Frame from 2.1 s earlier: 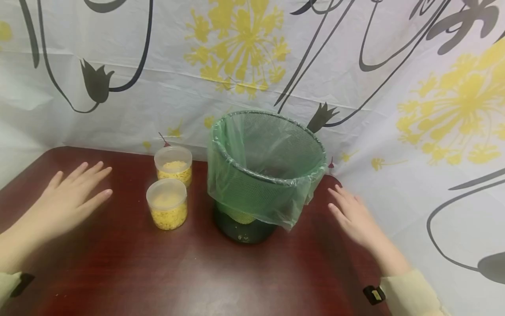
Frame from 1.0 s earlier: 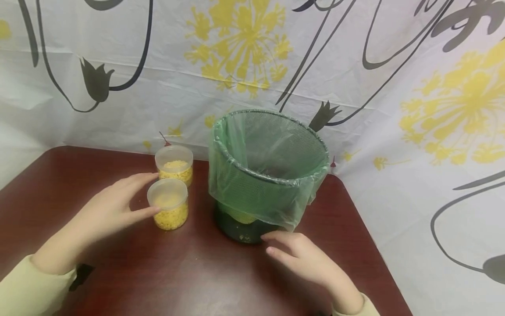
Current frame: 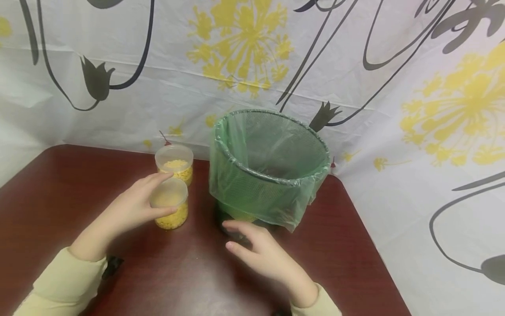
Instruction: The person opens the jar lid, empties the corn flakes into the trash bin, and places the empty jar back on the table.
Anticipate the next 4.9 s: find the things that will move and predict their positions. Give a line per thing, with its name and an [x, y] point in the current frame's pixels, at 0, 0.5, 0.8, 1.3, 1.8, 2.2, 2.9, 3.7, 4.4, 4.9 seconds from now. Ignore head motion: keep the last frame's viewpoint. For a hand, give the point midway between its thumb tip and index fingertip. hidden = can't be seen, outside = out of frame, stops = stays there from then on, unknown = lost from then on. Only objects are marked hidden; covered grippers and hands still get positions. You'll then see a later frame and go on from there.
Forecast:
clear plastic jar of corn flakes: [170, 206] [170, 206] [171, 211] [177, 223] [187, 238] [196, 252] [205, 272] [211, 284] stops
round translucent jar lid: [168, 192] [169, 192] [170, 197] [178, 208] [187, 224] [196, 238] [205, 263] [211, 277] stops
left hand: [180, 191] [181, 191] [182, 194] [192, 207] [200, 225] [210, 240] [227, 277] [228, 291] [223, 294] [221, 292]
right hand: [230, 234] [216, 228] [213, 230] [213, 233] [210, 237] [204, 248] [209, 269] [214, 283] stops

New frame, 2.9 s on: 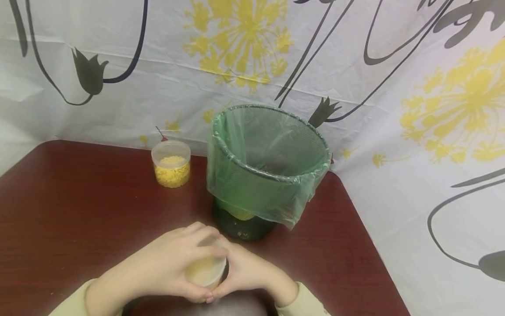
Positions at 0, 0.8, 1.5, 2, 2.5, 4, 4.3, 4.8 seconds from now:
clear plastic jar of corn flakes: [203, 270] [209, 282] [208, 284] [208, 284] [208, 284] [209, 269] stops
round translucent jar lid: [203, 262] [209, 276] [209, 277] [209, 276] [209, 277] [211, 259] [211, 262] [210, 264]
left hand: [225, 276] [226, 290] [221, 293] [219, 290] [218, 291] [222, 273] [223, 271] [214, 279]
right hand: [207, 267] [212, 281] [211, 284] [213, 283] [213, 282] [215, 265] stops

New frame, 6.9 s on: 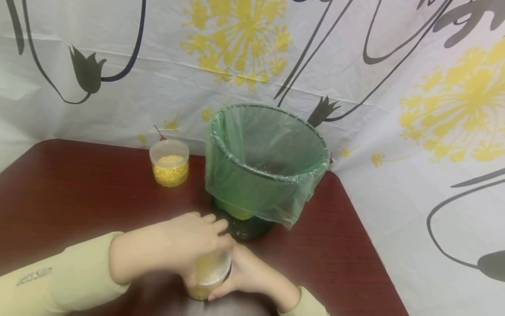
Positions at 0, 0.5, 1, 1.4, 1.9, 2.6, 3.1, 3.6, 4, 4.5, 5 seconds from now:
left hand: [217, 265] [222, 274] [221, 281] [218, 279] [212, 275] [215, 272] [221, 278] [224, 279] [219, 280] [217, 275] [219, 275]

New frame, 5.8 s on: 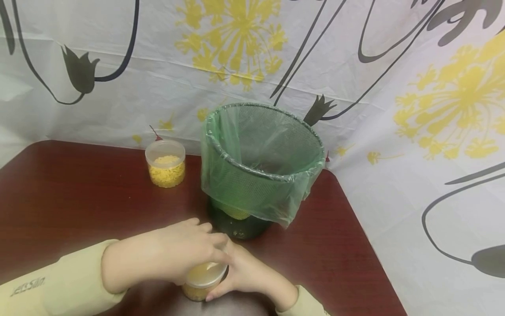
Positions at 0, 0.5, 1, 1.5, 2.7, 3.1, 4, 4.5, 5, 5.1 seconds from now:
left hand: [221, 279] [214, 278] [214, 271] [213, 263] [215, 277] [215, 274] [216, 267] [212, 277] stops

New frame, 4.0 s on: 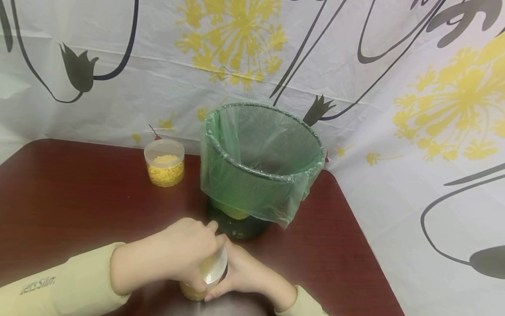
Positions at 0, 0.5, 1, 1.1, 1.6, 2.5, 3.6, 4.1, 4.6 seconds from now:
round translucent jar lid: [204, 262] [204, 262] [204, 263] [204, 263] [205, 262] [198, 247] [173, 218] [162, 225] [156, 235]
left hand: [215, 267] [211, 277] [210, 277] [209, 277] [213, 273] [211, 247] [187, 219] [176, 225] [172, 234]

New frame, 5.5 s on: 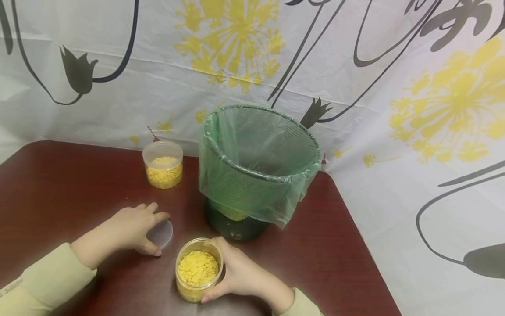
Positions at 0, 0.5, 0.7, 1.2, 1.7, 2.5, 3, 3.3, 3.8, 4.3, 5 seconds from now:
clear plastic jar of corn flakes: [198, 270] [199, 270] [199, 270] [198, 269] [204, 265] [232, 246] [250, 238] [266, 226] [299, 198] [332, 147] [335, 108]
left hand: [169, 237] [179, 183] [185, 164] [191, 138] [197, 129] [213, 125] [215, 126] stops
right hand: [206, 273] [206, 271] [205, 272] [204, 270] [211, 265] [237, 249] [253, 241] [269, 232] [305, 204] [333, 155] [338, 113]

